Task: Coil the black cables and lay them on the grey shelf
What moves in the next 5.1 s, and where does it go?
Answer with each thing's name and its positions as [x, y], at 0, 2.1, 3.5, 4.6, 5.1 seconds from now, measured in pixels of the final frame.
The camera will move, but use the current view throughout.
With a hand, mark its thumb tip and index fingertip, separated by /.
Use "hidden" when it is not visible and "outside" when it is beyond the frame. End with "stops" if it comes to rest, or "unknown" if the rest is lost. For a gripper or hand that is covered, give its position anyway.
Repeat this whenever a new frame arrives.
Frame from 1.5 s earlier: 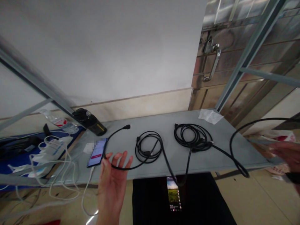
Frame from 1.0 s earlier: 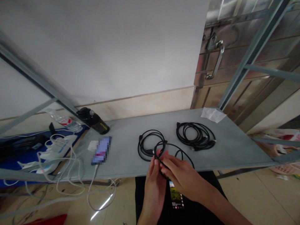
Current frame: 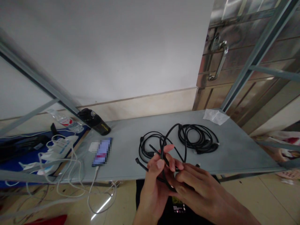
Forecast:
black HDMI cable: [169, 156] [152, 148] stops
left hand: [161, 157]/[170, 150] [135, 143]/[135, 141] [135, 144]/[134, 142] [135, 145]/[134, 143] [135, 149]/[134, 145]
right hand: [174, 190]/[169, 189] [186, 204]/[179, 190] [181, 188]/[179, 182] [178, 196]/[178, 185] unknown

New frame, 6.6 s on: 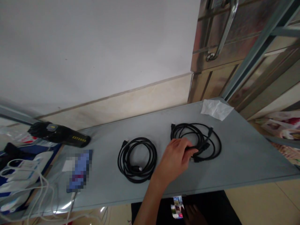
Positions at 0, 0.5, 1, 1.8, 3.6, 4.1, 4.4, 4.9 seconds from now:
black HDMI cable: [199, 142] [180, 139] [130, 142] [198, 198] [187, 215] outside outside [119, 163]
left hand: [197, 151]/[195, 148] [166, 130]/[170, 125] [95, 182]/[108, 151] outside outside/[159, 204] outside/[154, 211] outside [138, 178]/[138, 168]

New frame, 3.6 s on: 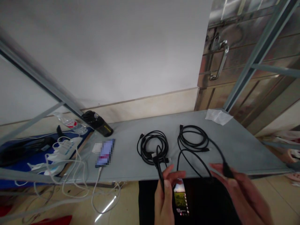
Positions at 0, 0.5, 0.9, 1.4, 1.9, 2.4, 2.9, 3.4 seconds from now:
black HDMI cable: [153, 149] [153, 149] [153, 149] [153, 149] [153, 149] [153, 149] [159, 141] [160, 142]
black HDMI cable: [192, 172] [171, 181] [173, 164] [143, 141] [155, 146] [155, 146] [160, 140] [160, 141]
black HDMI cable: [153, 147] [153, 147] [153, 147] [153, 147] [153, 147] [153, 147] [159, 140] [159, 142]
left hand: [165, 179]/[172, 168] [161, 171]/[171, 162] [163, 171]/[177, 175] [158, 151]/[156, 147] [161, 160]/[158, 149] [163, 164]/[158, 153] [172, 152]/[166, 145] [170, 153]/[169, 148]
right hand: [228, 184]/[220, 170] [196, 207]/[182, 198] [192, 205]/[184, 196] [193, 204]/[186, 199] unknown

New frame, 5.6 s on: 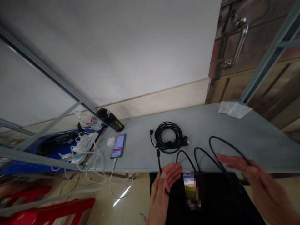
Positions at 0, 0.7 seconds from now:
black HDMI cable: [204, 159] [182, 152]
left hand: [163, 172]/[174, 165] [165, 152]/[174, 154]
right hand: [244, 170]/[224, 160] [178, 178]/[181, 178]

